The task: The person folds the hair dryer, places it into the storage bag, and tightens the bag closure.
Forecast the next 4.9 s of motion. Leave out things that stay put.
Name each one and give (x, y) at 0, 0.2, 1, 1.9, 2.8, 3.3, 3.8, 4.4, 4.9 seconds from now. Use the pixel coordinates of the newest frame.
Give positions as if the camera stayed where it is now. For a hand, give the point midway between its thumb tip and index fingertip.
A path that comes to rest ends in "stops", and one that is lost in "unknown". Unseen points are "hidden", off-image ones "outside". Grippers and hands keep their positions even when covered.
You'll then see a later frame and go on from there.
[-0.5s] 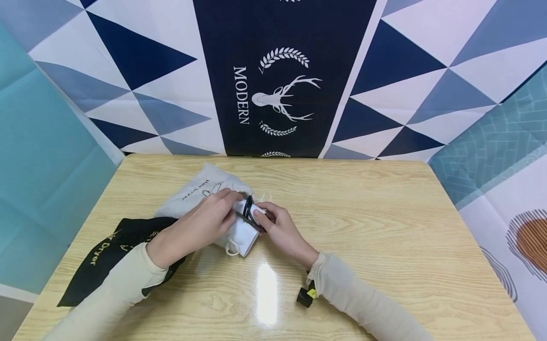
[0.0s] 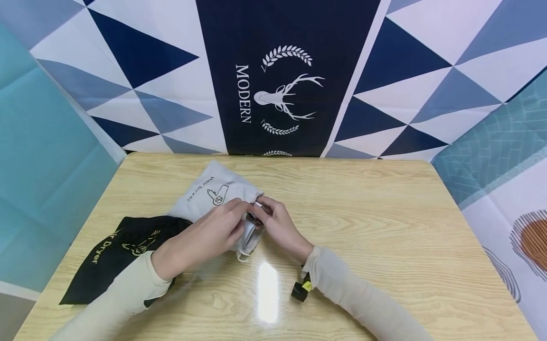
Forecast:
light grey drawstring bag: (215, 202) (216, 201) (226, 200) (229, 205) stops
left hand: (257, 216) (258, 217) (268, 226) (277, 232) (274, 244) (269, 261) (269, 264) (275, 259) (268, 269)
right hand: (258, 207) (257, 205) (262, 202) (271, 207) (289, 189) (288, 195) (289, 198) (289, 201) (285, 215)

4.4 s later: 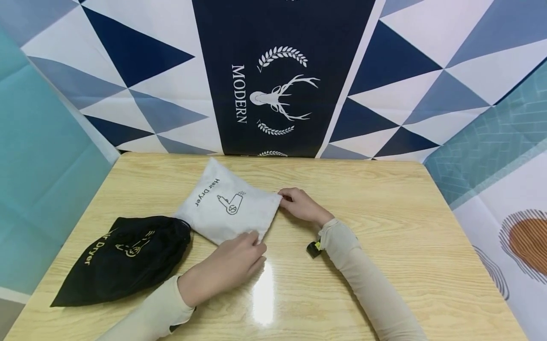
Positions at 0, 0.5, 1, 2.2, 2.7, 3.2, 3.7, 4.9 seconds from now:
left hand: (270, 259) (264, 268) (254, 269) (238, 265) (235, 267) (228, 279) (224, 285) (218, 220)
right hand: (285, 201) (281, 215) (293, 205) (298, 181) (297, 175) (297, 172) (298, 169) (267, 195)

